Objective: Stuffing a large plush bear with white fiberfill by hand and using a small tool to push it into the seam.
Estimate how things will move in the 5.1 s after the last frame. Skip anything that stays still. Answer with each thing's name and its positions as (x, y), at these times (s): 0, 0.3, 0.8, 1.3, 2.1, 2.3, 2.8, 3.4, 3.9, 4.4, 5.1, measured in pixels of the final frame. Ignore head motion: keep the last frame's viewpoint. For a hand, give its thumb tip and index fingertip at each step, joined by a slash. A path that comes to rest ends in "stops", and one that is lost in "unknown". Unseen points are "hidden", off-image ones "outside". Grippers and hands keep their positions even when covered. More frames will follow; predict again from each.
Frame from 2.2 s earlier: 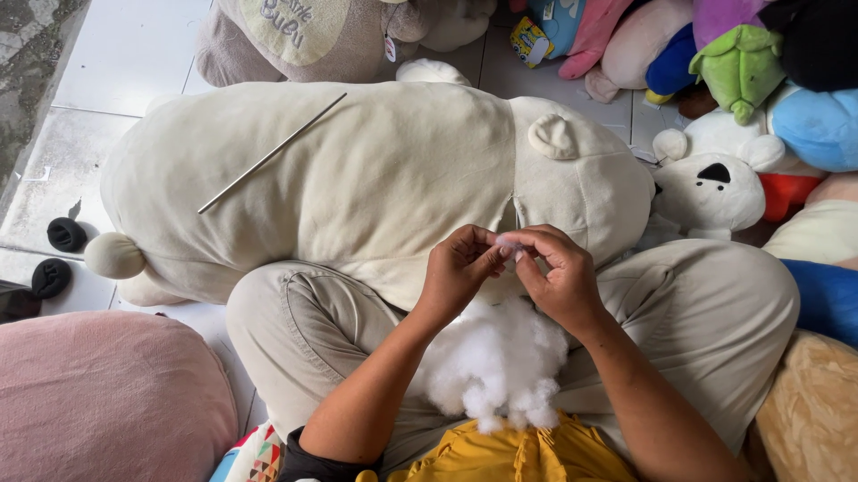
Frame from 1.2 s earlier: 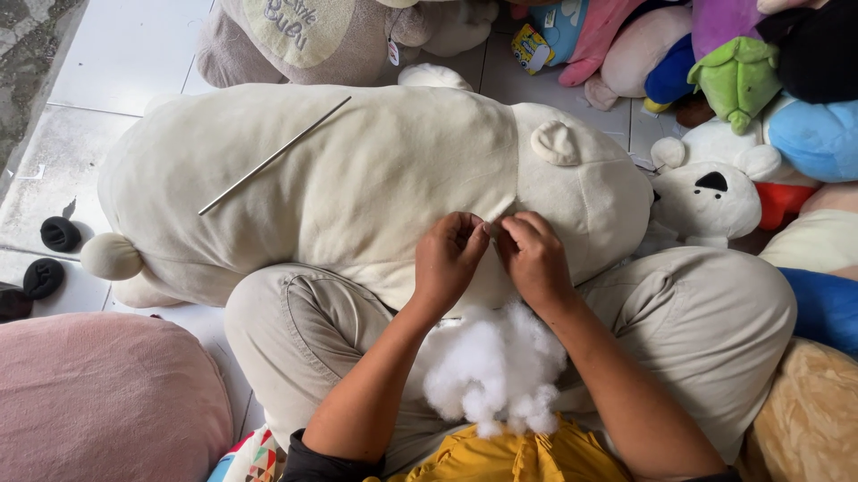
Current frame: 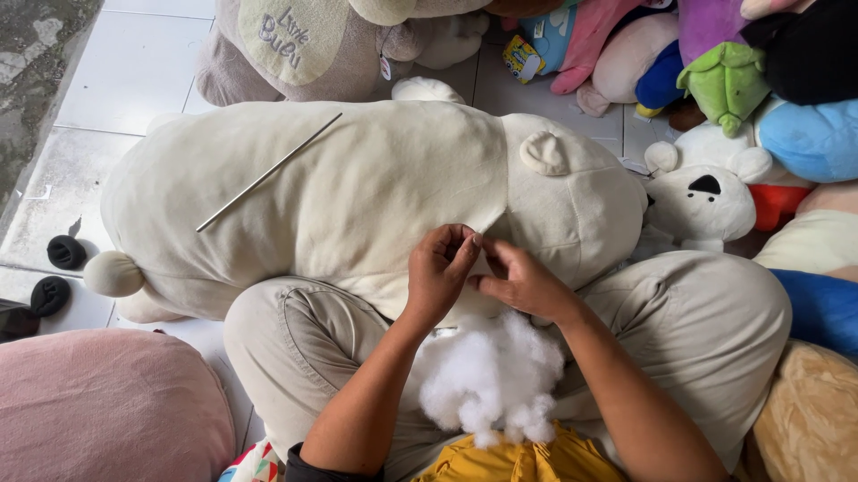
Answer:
small fiberfill tuft: hidden hidden hidden hidden (528, 301) (529, 300) (533, 288) (521, 274) (498, 279) (488, 274) (494, 278)
left hand: (477, 237)/(474, 243) (479, 238)/(476, 243) (478, 240)/(477, 244) (508, 308)/(500, 273) (513, 319)/(509, 334) (511, 323)/(507, 335) (511, 321)/(503, 334) (526, 309)/(508, 288) (490, 283)/(492, 284) (487, 276)/(491, 276) (487, 278)/(493, 284)
right hand: (467, 283)/(463, 248) (460, 291)/(464, 248) (471, 286)/(473, 235) (516, 311)/(515, 309) (525, 280)/(529, 287) (528, 282)/(530, 288) (523, 283)/(522, 279) (529, 274)/(513, 259) (504, 274)/(504, 267) (507, 280)/(493, 269) (500, 281)/(486, 269)

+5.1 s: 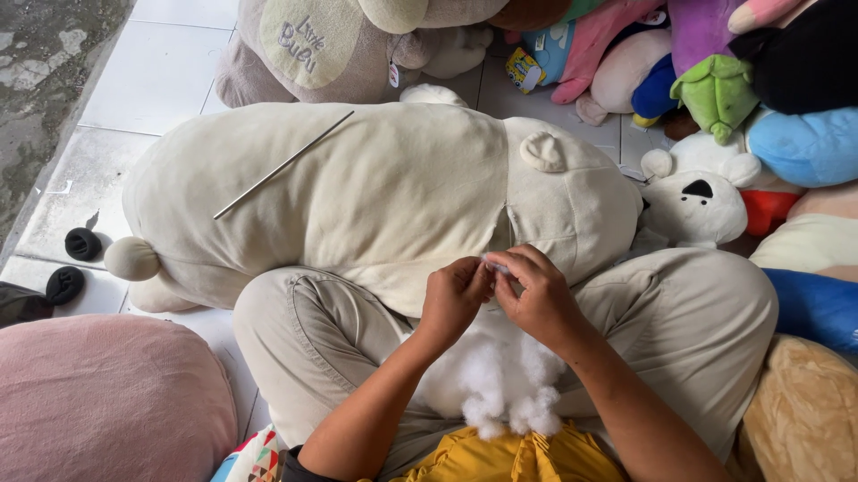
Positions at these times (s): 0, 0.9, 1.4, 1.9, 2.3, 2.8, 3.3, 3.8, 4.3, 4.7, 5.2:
large cream plush bear: (382, 204) (367, 205) (365, 200) (367, 194) (372, 197) (361, 202) (361, 212) stops
white fiberfill pile: (496, 375) (496, 375) (496, 375) (496, 375) (496, 375) (496, 375) (496, 375) (487, 357) (489, 352) (484, 366) (490, 358)
small fiberfill tuft: (493, 266) (499, 216) hidden hidden hidden hidden hidden hidden hidden hidden hidden
left hand: (487, 267)/(493, 274) (488, 210)/(483, 215) (482, 193)/(484, 202) (484, 193)/(483, 204) (477, 191)/(478, 202) (487, 207)/(482, 213) (504, 279)/(507, 262) (518, 316)/(502, 294) (497, 301)/(489, 300) (506, 319)/(517, 277) (509, 302)/(485, 309)
right hand: (499, 269)/(486, 256) (504, 231)/(488, 209) (493, 224)/(491, 213) (493, 137)/(465, 170) (493, 165)/(459, 196) (499, 204)/(482, 195) (517, 329)/(512, 303) (509, 285)/(506, 281) (525, 303)/(521, 301) (517, 292)/(514, 287) (516, 273)/(514, 273)

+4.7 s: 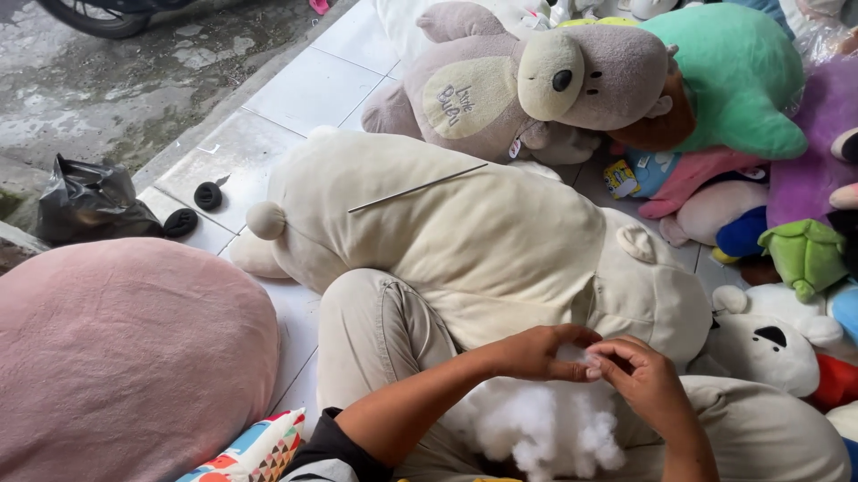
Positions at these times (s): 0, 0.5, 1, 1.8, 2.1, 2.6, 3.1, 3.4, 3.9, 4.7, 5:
small fiberfill tuft: (579, 357) (590, 353) (606, 344) (646, 327) (618, 332) (580, 324) (582, 327) (587, 330) (584, 302) hidden hidden
left hand: (594, 375)/(600, 345) (580, 369)/(553, 368) (570, 372)/(569, 373) (570, 391)/(569, 382) (592, 368)/(588, 345) (583, 331)/(578, 322) (580, 322)/(578, 333) (584, 329)/(585, 333) (563, 303)/(554, 304) stops
right hand: (592, 361)/(588, 356) (597, 342)/(593, 343) (610, 327)/(608, 329) (650, 326)/(652, 316) (618, 328)/(617, 316) (588, 333)/(583, 304) (592, 330)/(594, 304) (594, 325)/(593, 318) (590, 305)/(584, 298) (581, 327)/(571, 329) (594, 329)/(575, 306)

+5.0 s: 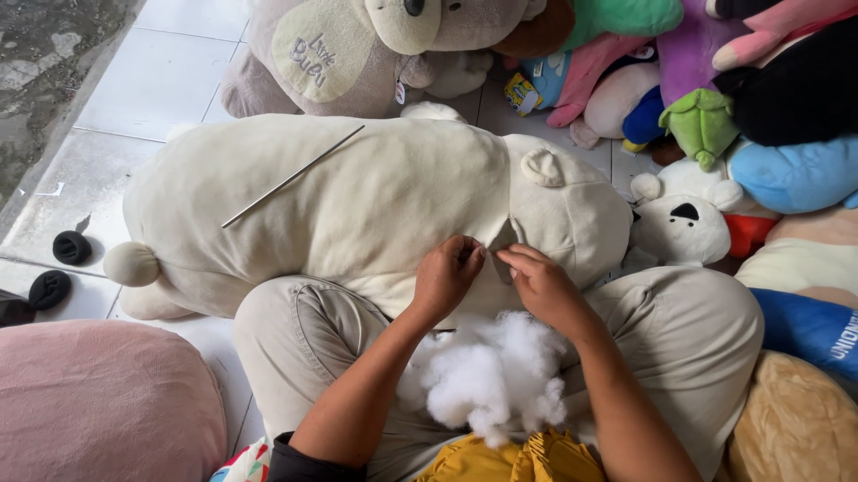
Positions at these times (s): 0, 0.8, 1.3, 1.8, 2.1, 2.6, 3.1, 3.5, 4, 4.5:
small fiberfill tuft: hidden hidden (524, 296) (521, 298) (525, 292) (539, 275) (528, 267) (506, 272) (501, 276) (500, 276)
left hand: (481, 253)/(477, 255) (526, 320)/(521, 290) (519, 310)/(504, 319) (514, 312)/(504, 316) (513, 315)/(498, 322) (517, 345)/(509, 347) (529, 307)/(514, 271) (499, 275)/(501, 290) (505, 278)/(512, 293) (495, 275)/(502, 283)
right hand: (517, 270)/(494, 252) (528, 298)/(525, 298) (523, 309)/(521, 285) (521, 292)/(523, 296) (526, 280)/(524, 284) (535, 267)/(536, 267) (537, 264)/(524, 246) (510, 278)/(501, 253) (506, 278)/(493, 262) (501, 285)/(500, 274)

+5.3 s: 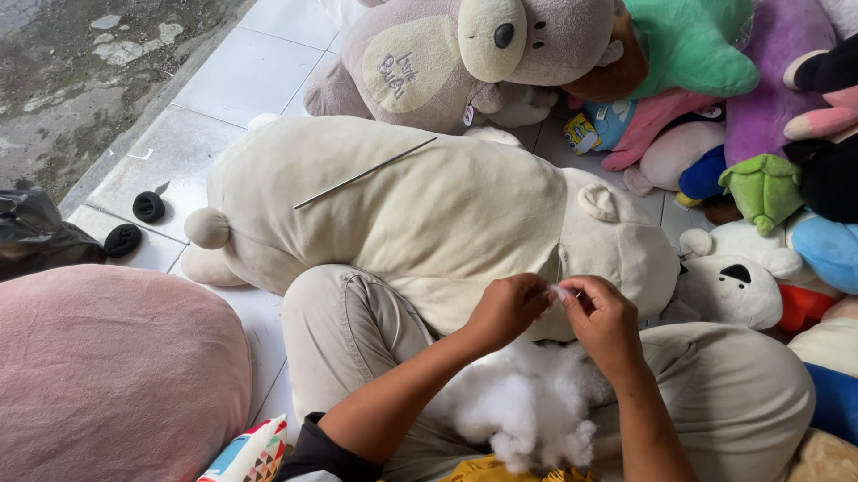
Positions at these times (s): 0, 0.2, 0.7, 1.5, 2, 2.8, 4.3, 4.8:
white fiberfill pile: (519, 404) (519, 404) (519, 404) (519, 404) (519, 404) (519, 404) (524, 404) (520, 425)
small fiberfill tuft: hidden hidden hidden hidden hidden hidden (561, 324) (585, 289)
left hand: (550, 297)/(547, 296) (556, 297)/(541, 282) (535, 291)/(531, 284) (534, 288)/(536, 284) (539, 297)/(541, 293) (535, 290)/(538, 280) (556, 345)/(531, 352) (553, 373)/(537, 373)
right hand: (560, 289)/(560, 284) (575, 276)/(568, 272) (535, 308)/(528, 296) (563, 295)/(549, 278) (535, 314)/(534, 306) (567, 364)/(561, 346) (548, 332)/(543, 311) (575, 286)/(574, 283)

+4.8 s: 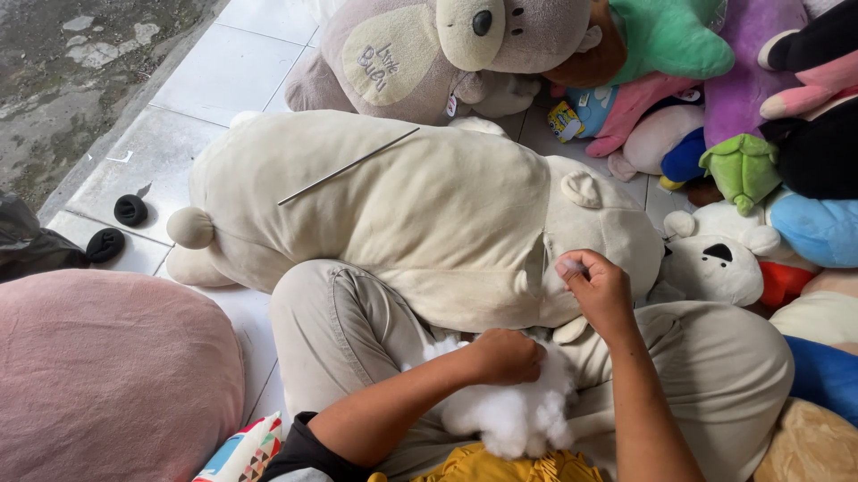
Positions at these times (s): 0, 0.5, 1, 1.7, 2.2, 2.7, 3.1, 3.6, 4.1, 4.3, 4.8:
white fiberfill pile: (509, 403) (519, 389) (519, 389) (519, 389) (519, 389) (519, 389) (519, 389) (512, 380) (505, 380) stops
left hand: (541, 352)/(526, 352) (539, 304)/(537, 287) (525, 284)/(504, 276) (529, 288)/(515, 286) (524, 338)/(503, 332) (499, 335)/(500, 329) (504, 350)/(510, 338) (515, 298)/(519, 294) (512, 286)/(513, 283) (516, 282)/(515, 285) (523, 294)/(518, 271)
right hand: (559, 265)/(558, 263) (564, 271)/(552, 256) (541, 280)/(529, 256) (531, 279)/(532, 274) (539, 297)/(532, 293) (535, 286)/(526, 273) (529, 293)/(520, 289) (530, 287)/(526, 270) (505, 296)/(510, 267) (511, 294)/(512, 280) (511, 290)/(514, 298)

